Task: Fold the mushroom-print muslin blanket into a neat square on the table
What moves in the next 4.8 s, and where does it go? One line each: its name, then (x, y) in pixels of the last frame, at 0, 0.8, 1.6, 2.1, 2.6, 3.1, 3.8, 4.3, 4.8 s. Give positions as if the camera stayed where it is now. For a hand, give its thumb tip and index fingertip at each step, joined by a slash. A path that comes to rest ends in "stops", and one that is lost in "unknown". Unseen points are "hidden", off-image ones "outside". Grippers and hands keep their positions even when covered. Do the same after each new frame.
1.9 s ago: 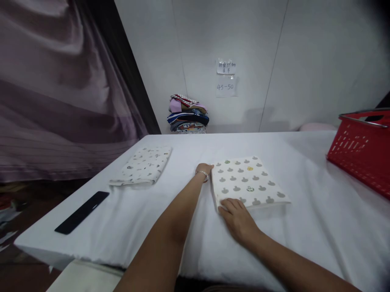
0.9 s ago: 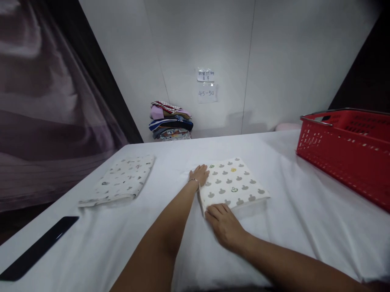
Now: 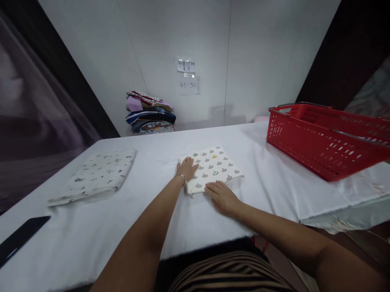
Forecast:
mushroom-print muslin blanket: (212, 169) (210, 169) (216, 168) (217, 167) (216, 167) (216, 167) (217, 167) (219, 168) (220, 170)
left hand: (197, 164)/(195, 158) (200, 196)/(200, 182) (184, 174)/(187, 166) (184, 166)/(187, 163) (183, 165)/(186, 163) unknown
right hand: (213, 199)/(203, 190) (243, 170)/(236, 166) (214, 192)/(206, 181) (210, 199)/(200, 190) (211, 199)/(199, 192) (211, 199)/(200, 193) (212, 200)/(199, 193) (215, 186)/(208, 173) (226, 153)/(228, 159)

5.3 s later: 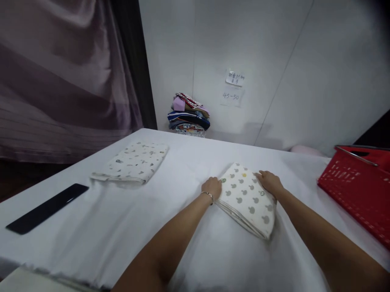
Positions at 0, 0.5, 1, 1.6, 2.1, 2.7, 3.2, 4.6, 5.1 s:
left hand: (220, 179)/(218, 183) (221, 180)/(219, 184) (214, 191)/(218, 188) (208, 197)/(217, 192) (209, 195)/(214, 193) (207, 193)/(213, 190) (218, 190)/(219, 193) (236, 175)/(231, 167) (232, 172)/(229, 166)
right hand: (257, 174)/(258, 174) (255, 225)/(253, 207) (254, 227)/(247, 217) (252, 229)/(246, 216) (250, 228)/(245, 216) (254, 230)/(244, 215) (259, 239)/(251, 220) (262, 183)/(267, 178) (271, 184)/(275, 180)

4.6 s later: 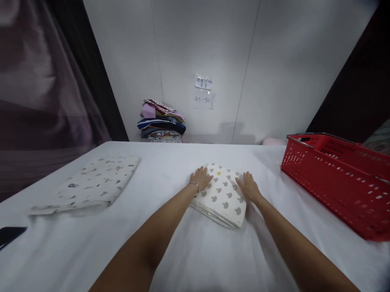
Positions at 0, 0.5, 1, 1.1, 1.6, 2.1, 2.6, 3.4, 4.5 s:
left hand: (211, 176)/(207, 169) (208, 174)/(205, 168) (198, 183)/(192, 187) (196, 184)/(191, 187) (198, 207)/(197, 202) (197, 214)/(198, 213) (198, 213)/(199, 214) (210, 214)/(211, 210) (209, 213)/(210, 214)
right hand: (236, 179)/(240, 174) (243, 178)/(247, 174) (238, 186)/(244, 173) (237, 185)/(242, 175) (248, 204)/(248, 212) (245, 209)/(246, 211) (245, 214)/(238, 211) (232, 212)/(226, 210) (234, 216)/(226, 211)

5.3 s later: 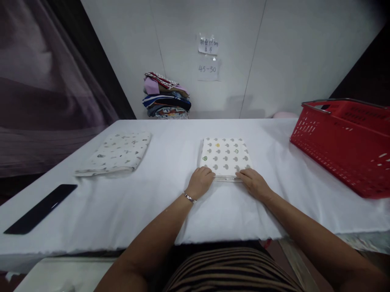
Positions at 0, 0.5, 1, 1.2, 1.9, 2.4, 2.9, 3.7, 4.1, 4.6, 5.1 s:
mushroom-print muslin blanket: (225, 157) (226, 157) (224, 158) (226, 160) (223, 162) (223, 158) (225, 159) (226, 156) (224, 157) (224, 159) (230, 166)
left hand: (214, 176)/(214, 178) (214, 177)/(214, 177) (207, 178)/(209, 181) (207, 177)/(208, 181) (203, 155)/(201, 156) unknown
right hand: (243, 178)/(234, 174) (243, 176)/(235, 173) (232, 180)/(225, 172) (222, 188)/(216, 176) (224, 189)/(216, 178) (224, 189)/(215, 177) (226, 188)/(215, 176) (227, 180)/(221, 166) (235, 170)/(239, 159) (241, 157)/(248, 151) unknown

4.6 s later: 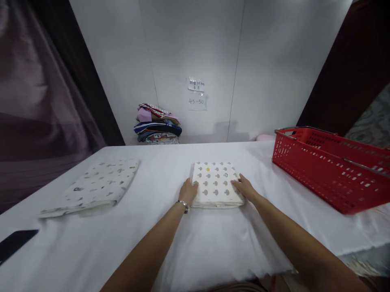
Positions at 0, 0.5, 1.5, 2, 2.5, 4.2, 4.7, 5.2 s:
mushroom-print muslin blanket: (216, 184) (222, 191) (219, 182) (241, 185) (308, 136) hidden hidden hidden
folded white cloth with small prints: (99, 186) (99, 186) (99, 186) (99, 186) (99, 186) (99, 186) (101, 185) (129, 175)
left hand: (197, 183)/(192, 179) (204, 187)/(198, 189) (224, 180)/(218, 181) (243, 182)/(240, 182) (235, 208)/(235, 207) (191, 197)/(193, 199) (125, 196)/(113, 189) (147, 174)/(146, 175)

